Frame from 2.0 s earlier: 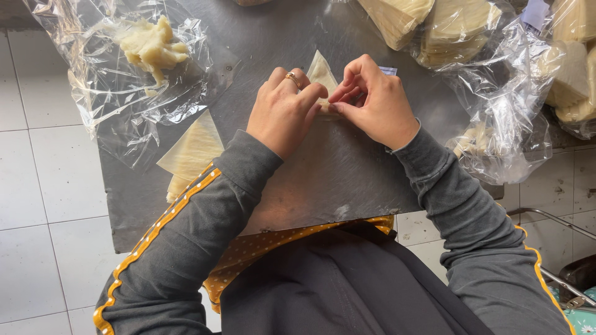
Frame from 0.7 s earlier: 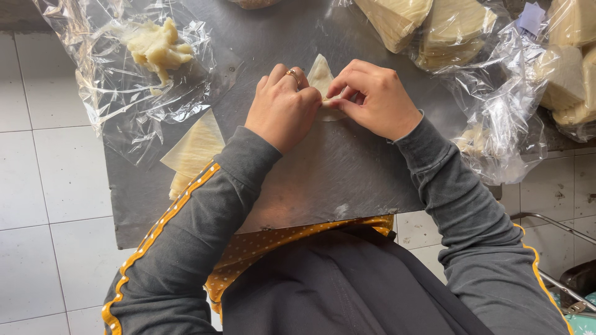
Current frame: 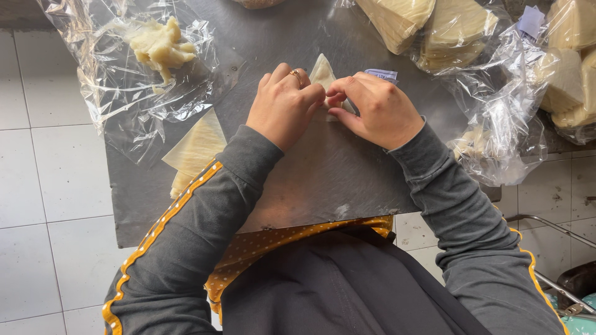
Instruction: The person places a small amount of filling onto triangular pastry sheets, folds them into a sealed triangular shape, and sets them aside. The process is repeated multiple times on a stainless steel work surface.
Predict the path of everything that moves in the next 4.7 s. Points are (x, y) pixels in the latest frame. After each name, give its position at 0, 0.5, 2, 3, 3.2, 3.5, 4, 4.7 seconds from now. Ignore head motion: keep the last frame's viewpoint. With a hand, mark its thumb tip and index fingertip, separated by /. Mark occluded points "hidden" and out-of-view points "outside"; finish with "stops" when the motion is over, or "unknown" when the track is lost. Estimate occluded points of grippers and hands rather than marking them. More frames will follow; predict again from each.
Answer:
right hand: (333, 113)/(335, 92) (336, 107)/(342, 89) (335, 96)/(345, 77) (335, 95)/(347, 73) (336, 86)/(351, 66) (380, 68)/(375, 55) (334, 105)/(339, 86) (334, 102)/(340, 88)

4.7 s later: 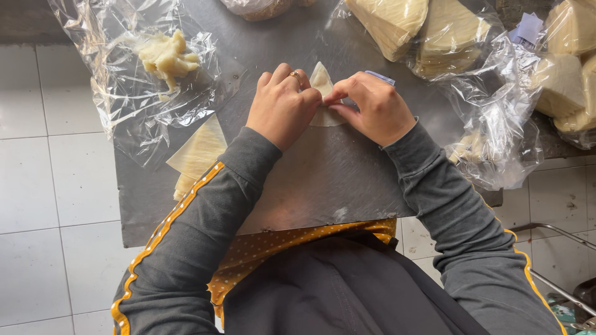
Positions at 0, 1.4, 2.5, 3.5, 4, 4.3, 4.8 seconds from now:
triangular pastry sheet with filling: (321, 86) (325, 85) (322, 82) (320, 77) (324, 70) (321, 71) (355, 65)
left hand: (312, 102)/(310, 107) (318, 101)/(314, 103) (311, 89)/(311, 92) (298, 92)/(315, 77) (302, 95)/(312, 59) (299, 95)/(306, 51) (306, 105)/(309, 49)
right hand: (332, 107)/(336, 93) (334, 100)/(344, 84) (340, 99)/(333, 86) (341, 95)/(334, 69) (331, 84)/(336, 30) (331, 70)/(338, 17) (373, 76)/(400, 11)

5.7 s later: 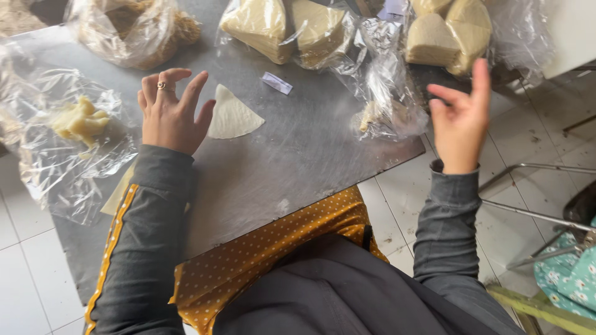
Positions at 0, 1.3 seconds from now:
left hand: (207, 104)/(203, 79) (222, 139)/(217, 136)
right hand: (435, 103)/(484, 70) (265, 121)/(235, 98)

